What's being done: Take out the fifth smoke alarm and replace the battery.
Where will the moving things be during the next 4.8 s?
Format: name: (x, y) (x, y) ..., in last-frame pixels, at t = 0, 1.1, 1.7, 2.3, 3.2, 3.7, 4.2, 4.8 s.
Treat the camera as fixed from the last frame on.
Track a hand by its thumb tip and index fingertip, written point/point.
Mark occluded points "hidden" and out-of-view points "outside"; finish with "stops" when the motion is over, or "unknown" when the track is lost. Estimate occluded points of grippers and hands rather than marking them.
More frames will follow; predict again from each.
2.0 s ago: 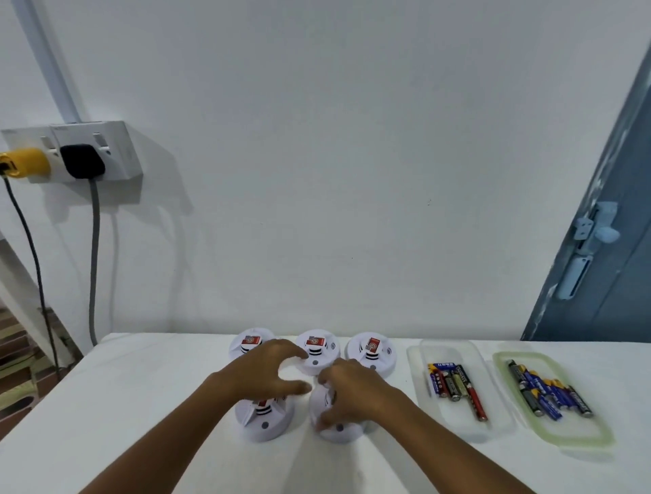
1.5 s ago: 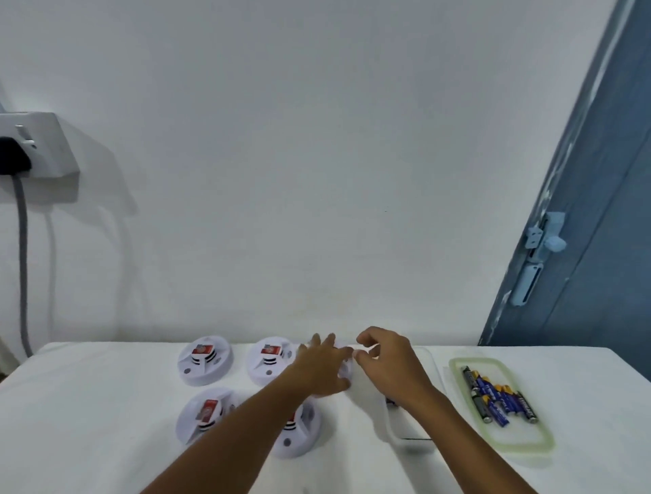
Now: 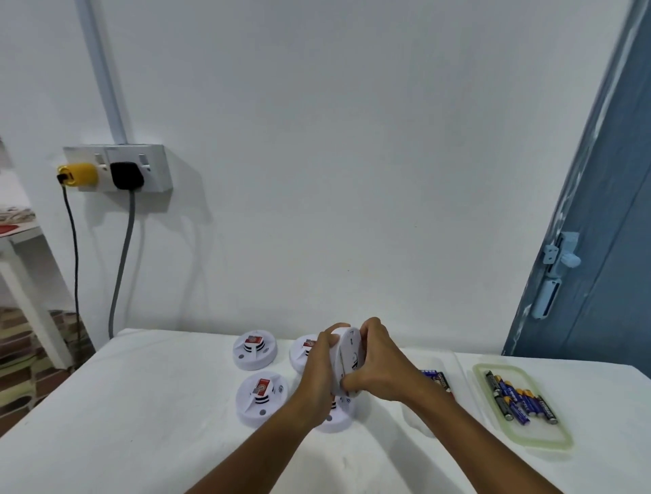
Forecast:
white round smoke alarm: (344, 362) (234, 485) (242, 488) (221, 487) (212, 486) (217, 487) stops
white alarm mounting plate: (352, 356) (232, 481) (241, 488) (216, 485) (211, 484) (218, 483) (219, 483) (230, 470)
left hand: (338, 335)/(358, 344) (217, 457)/(250, 449) (227, 455)/(251, 442) (194, 455)/(229, 447) (200, 464)/(235, 442) (195, 472)/(240, 441) (200, 455)/(240, 439) (197, 451)/(234, 444)
right hand: (341, 386)/(358, 343) outside/(243, 452) outside/(248, 458) outside/(223, 442) outside/(222, 441) outside/(230, 451) outside/(231, 454) (239, 464)/(240, 444)

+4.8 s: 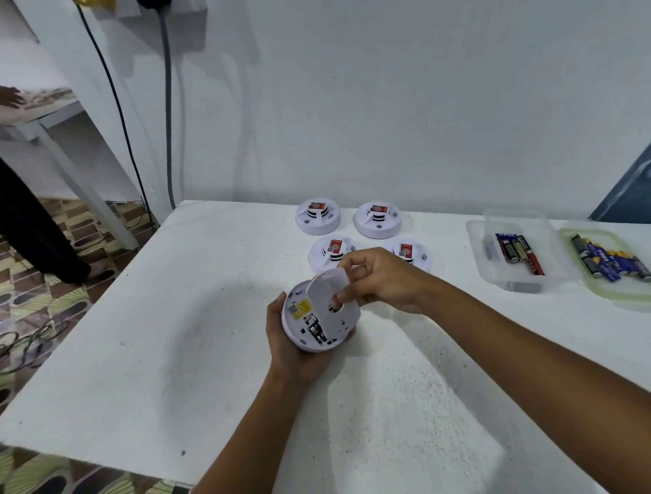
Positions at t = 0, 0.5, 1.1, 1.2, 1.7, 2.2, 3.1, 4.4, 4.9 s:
white round smoke alarm: (313, 319) (309, 314) (349, 301) (398, 285) (639, 237) outside (626, 214) (634, 220) (627, 223)
white alarm mounting plate: (334, 303) (400, 329) (399, 323) stops
black Eveready battery: (320, 336) (323, 325) (364, 314) (415, 299) outside outside outside (646, 280) (646, 280)
black Eveready battery: (314, 329) (317, 317) (354, 306) (403, 291) (644, 243) outside (630, 219) (643, 230) (633, 233)
left hand: (289, 293)/(326, 287) (282, 295)/(318, 282) (325, 279)/(360, 267) (374, 261)/(406, 251) (625, 210)/(645, 211) outside (618, 191)/(624, 186) (622, 194)/(646, 198) (619, 197)/(639, 204)
right hand: (337, 301)/(337, 284) (403, 315)/(401, 307) (423, 306)/(424, 299) (455, 293)/(455, 286) outside outside outside (639, 228)/(628, 215) (635, 231)/(628, 228)

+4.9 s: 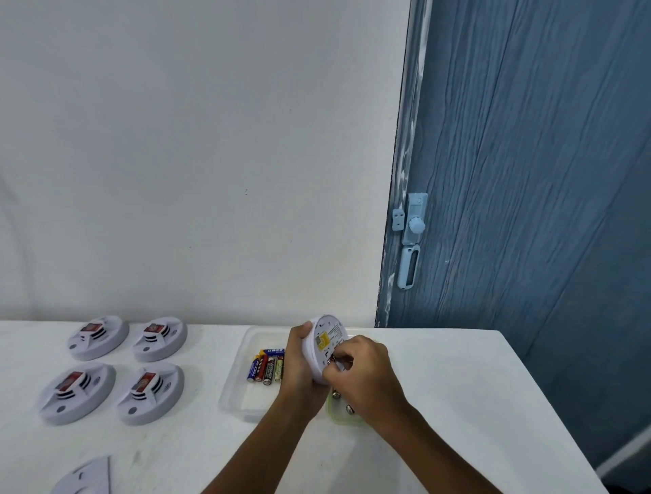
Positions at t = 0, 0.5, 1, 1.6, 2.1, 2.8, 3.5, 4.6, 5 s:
white round smoke alarm: (324, 348) (317, 345) (306, 346) (221, 357) (188, 352) (198, 344) (189, 341) (193, 351) (194, 352)
black Eveready battery: (335, 358) (333, 359) (378, 360) stops
blue and yellow battery: (253, 369) (253, 369) (253, 369) (253, 369) (253, 369) (248, 371) (209, 349) (198, 367) (206, 365)
left hand: (312, 324)/(340, 328) (306, 319)/(332, 325) (289, 319)/(315, 318) (205, 334)/(240, 323) (166, 326)/(201, 322) (177, 319)/(210, 317) (167, 317)/(204, 314) (171, 325)/(211, 324) (169, 327)/(204, 322)
right hand: (324, 358)/(331, 352) (328, 360)/(322, 351) (379, 340)/(377, 344) (307, 350)/(292, 351) (259, 378)/(260, 369) (252, 375)/(251, 374) (213, 346)/(214, 333) (225, 377)/(198, 340) (284, 341)/(267, 330)

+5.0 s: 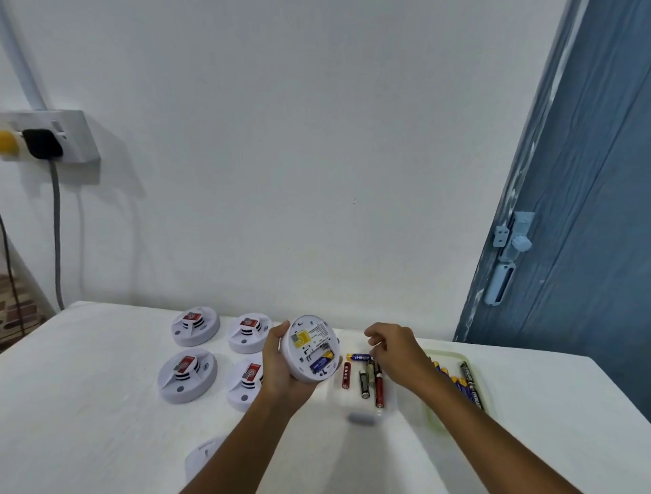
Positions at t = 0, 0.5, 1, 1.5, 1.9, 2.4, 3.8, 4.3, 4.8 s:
white round smoke alarm: (310, 348) (314, 352) (309, 349) (314, 337) (313, 335) (321, 332) (321, 337) stops
blue and yellow battery: (321, 362) (324, 365) (320, 360) (325, 351) (329, 347) (335, 340) (331, 352) stops
black Eveready battery: (364, 384) (365, 387) (351, 346) (329, 336) (325, 338) (331, 332) (327, 340) stops
left hand: (291, 322)/(316, 321) (291, 328)/(318, 327) (287, 323)/(314, 322) (297, 312)/(326, 314) (297, 313)/(327, 317) (301, 309)/(333, 307) (298, 312)/(333, 311) stops
right hand: (385, 346)/(365, 334) (365, 382)/(358, 365) (348, 338)/(349, 331) (329, 345)/(336, 338) (317, 354)/(321, 341) (312, 351)/(353, 304) (333, 352)/(327, 320) (332, 349)/(326, 322) (335, 354)/(328, 322)

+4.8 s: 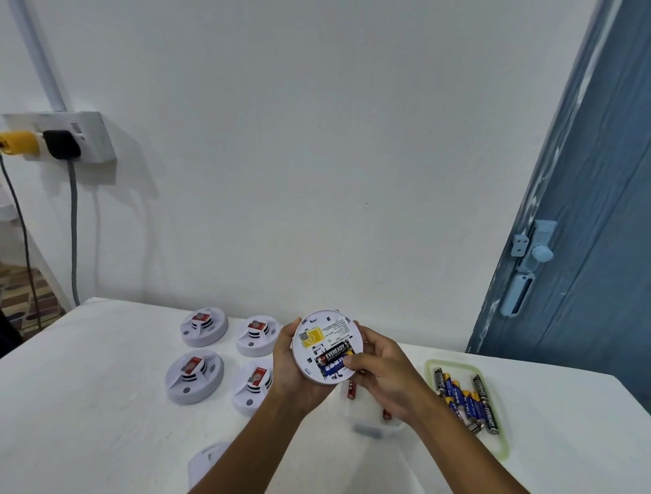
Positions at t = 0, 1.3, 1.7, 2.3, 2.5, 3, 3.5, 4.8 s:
white round smoke alarm: (328, 347) (194, 388) (125, 441) (84, 465) (95, 463) (98, 460) (87, 468) (81, 471)
white alarm mounting plate: (205, 464) (205, 464) (201, 470) (129, 451) (99, 457) (94, 457) (98, 459) (106, 459)
blue and yellow battery: (337, 365) (206, 401) (136, 458) (93, 486) hidden hidden hidden hidden
black Eveready battery: (334, 353) (202, 392) (133, 446) (92, 473) hidden hidden hidden hidden
left hand: (304, 321)/(340, 321) (166, 363)/(213, 350) (103, 413)/(147, 410) (57, 423)/(142, 427) (62, 413)/(145, 423) (62, 421)/(150, 415) (38, 445)/(145, 420) (60, 436)/(139, 431)
right hand: (341, 363)/(336, 330) (251, 425)/(250, 419) outside/(230, 440) (99, 482)/(144, 441) (69, 490)/(118, 434) (62, 485)/(104, 406) (70, 486)/(106, 414) (74, 480)/(128, 431)

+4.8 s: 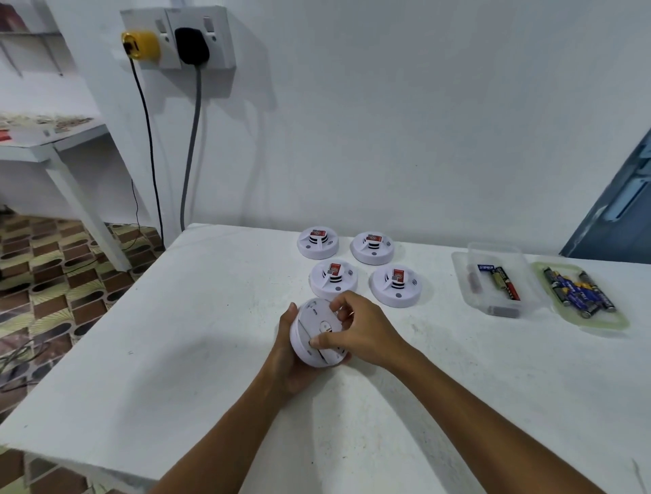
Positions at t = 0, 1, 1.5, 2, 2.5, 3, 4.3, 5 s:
white alarm mounting plate: (323, 328) (321, 325) (347, 299) (344, 312) (319, 309) (316, 312) (321, 323) (324, 329)
left hand: (307, 304)/(342, 308) (302, 304)/(335, 310) (290, 301)/(329, 304) (291, 300)/(330, 305) (287, 299)/(330, 301) (295, 299)/(333, 302) (298, 302)/(336, 306) (308, 309)/(340, 311)
right hand: (310, 341)/(328, 310) (321, 350)/(325, 310) (349, 288)/(340, 288) (353, 287)/(356, 287) (334, 321)/(343, 313) (309, 328)/(314, 308) (310, 333)/(311, 306) (312, 339)/(315, 308)

